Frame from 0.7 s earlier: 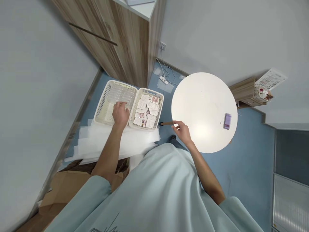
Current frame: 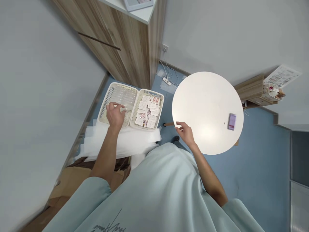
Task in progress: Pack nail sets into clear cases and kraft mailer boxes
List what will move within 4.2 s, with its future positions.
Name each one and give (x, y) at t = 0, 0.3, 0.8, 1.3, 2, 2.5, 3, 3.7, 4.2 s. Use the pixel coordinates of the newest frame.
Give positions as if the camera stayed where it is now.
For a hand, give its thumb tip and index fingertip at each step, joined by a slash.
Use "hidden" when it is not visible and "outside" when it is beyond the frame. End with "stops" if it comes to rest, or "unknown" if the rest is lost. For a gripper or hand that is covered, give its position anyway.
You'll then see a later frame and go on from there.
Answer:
clear plastic hinged case: (123, 110) (142, 115) (187, 129) (200, 131) (206, 135) (200, 140) (200, 144) (206, 146) (207, 142)
left hand: (125, 110)/(125, 108) (138, 118)/(138, 115) (184, 132)/(184, 131) (208, 142)/(198, 124) (209, 141)/(198, 126) (202, 145)/(203, 132) (201, 149)/(203, 135) (207, 151)/(211, 139) (211, 151)/(203, 130)
right hand: (176, 127)/(175, 123) (176, 127)/(174, 123) (195, 133)/(191, 128) (209, 135)/(204, 133) (209, 143)/(208, 136) (200, 146)/(201, 138) (201, 149)/(200, 142) (209, 151)/(205, 144) (209, 149)/(208, 142)

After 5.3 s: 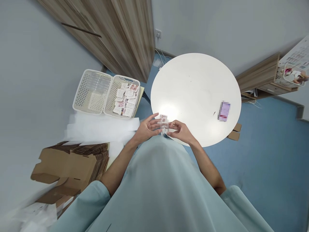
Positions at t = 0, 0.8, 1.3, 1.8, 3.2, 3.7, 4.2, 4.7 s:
clear plastic hinged case: (165, 127) (164, 121) (155, 123) (144, 127) (161, 124) (163, 126) stops
press-on nail set card: (164, 118) (164, 118) (164, 118) (163, 119) (161, 130) (163, 133) (164, 133) (165, 127)
left hand: (163, 130)/(160, 113) (159, 131)/(155, 112) (150, 125)/(147, 114) (139, 129)/(135, 120) (157, 126)/(154, 115) (158, 128)/(156, 117) (159, 128)/(157, 119) (158, 124)/(157, 115)
right hand: (167, 134)/(172, 129) (172, 113)/(171, 115) (162, 112)/(162, 113) (165, 122)/(166, 117) (165, 128)/(165, 126) (172, 120)/(173, 119) (175, 119)/(171, 119) (171, 134)/(172, 130)

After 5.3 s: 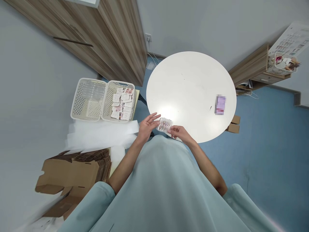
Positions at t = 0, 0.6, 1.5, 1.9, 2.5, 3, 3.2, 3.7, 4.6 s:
clear plastic hinged case: (165, 125) (164, 120) stops
press-on nail set card: (165, 125) (164, 120) stops
white foam wrap sheet: hidden hidden hidden hidden (115, 133) (110, 136) (100, 135) (98, 127) (98, 127)
left hand: (160, 122)/(158, 113) (161, 123)/(158, 119) (152, 124)/(152, 121) (123, 134)/(122, 131) (108, 134)/(105, 132) (98, 138)/(103, 136) (95, 142)/(101, 139) (93, 141)/(91, 139) (90, 138)/(93, 135)
right hand: (167, 131)/(168, 131) (166, 125)/(167, 128) (162, 123)/(164, 124) (139, 127)/(143, 126) (116, 136)/(118, 135) (106, 135)/(107, 132) (93, 138)/(99, 132) (90, 137)/(98, 135) (85, 138)/(94, 136)

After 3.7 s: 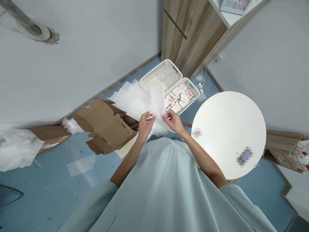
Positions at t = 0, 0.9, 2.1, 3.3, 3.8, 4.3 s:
clear plastic hinged case: (196, 133) (196, 133) (196, 133) (196, 132) (200, 135) (200, 142)
press-on nail set card: (196, 133) (196, 133) (196, 133) (196, 132) (200, 135) (200, 142)
white foam wrap sheet: (158, 106) (164, 108) (178, 113) (204, 134) (203, 135) (206, 136)
left hand: (155, 116)/(151, 112) (163, 116)/(160, 113) (187, 121)/(184, 117) (198, 137)/(202, 129) (200, 141)/(203, 132) (198, 146)/(203, 139)
right hand: (163, 115)/(166, 117) (168, 117)/(170, 118) (189, 121)/(188, 123) (220, 138)/(218, 140) (216, 146)/(216, 144) (215, 148)/(213, 148)

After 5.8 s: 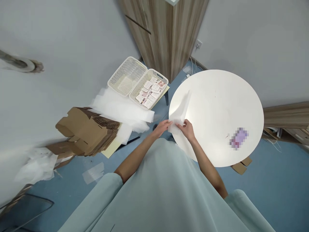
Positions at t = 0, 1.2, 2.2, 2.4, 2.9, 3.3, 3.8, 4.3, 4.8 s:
clear plastic hinged case: (176, 126) (137, 122) (174, 124) (177, 125) (177, 127) (177, 127) (178, 128) (180, 119) (179, 116)
white foam wrap sheet: (179, 115) (139, 105) (177, 110) (181, 116) (181, 115) (180, 114) (179, 115) (179, 112) (180, 108)
left hand: (173, 121)/(174, 122) (135, 114)/(139, 117) (171, 116)/(171, 118) (174, 119)/(175, 122) (174, 121)/(174, 121) (172, 122)/(173, 119) (172, 127)/(179, 124) (177, 120)/(176, 121) (177, 115)/(175, 117)
right hand: (176, 123)/(180, 124) (143, 116)/(145, 114) (176, 121)/(178, 118) (180, 126)/(184, 122) (180, 133)/(178, 125) (180, 133)/(178, 129) (181, 132)/(178, 129) (184, 118)/(186, 118) (184, 118)/(184, 118)

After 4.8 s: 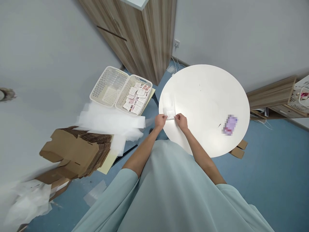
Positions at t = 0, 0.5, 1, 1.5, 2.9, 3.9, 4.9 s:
clear plastic hinged case: (170, 115) (170, 115) (169, 126) (169, 118) (169, 118) (169, 115) (159, 120)
white foam wrap sheet: (169, 108) (169, 107) (169, 119) (169, 115) (169, 117) (169, 115) (159, 120)
left hand: (168, 115)/(167, 118) (167, 116)/(171, 111) (168, 129)/(167, 123) (167, 118)/(164, 121) (168, 120)/(167, 119) (168, 119)/(165, 117) (121, 131)/(121, 127)
right hand: (175, 117)/(175, 116) (173, 119)/(169, 112) (171, 130)/(171, 124) (174, 118)/(174, 118) (174, 121)/(173, 119) (172, 122)/(173, 118) (140, 122)/(140, 121)

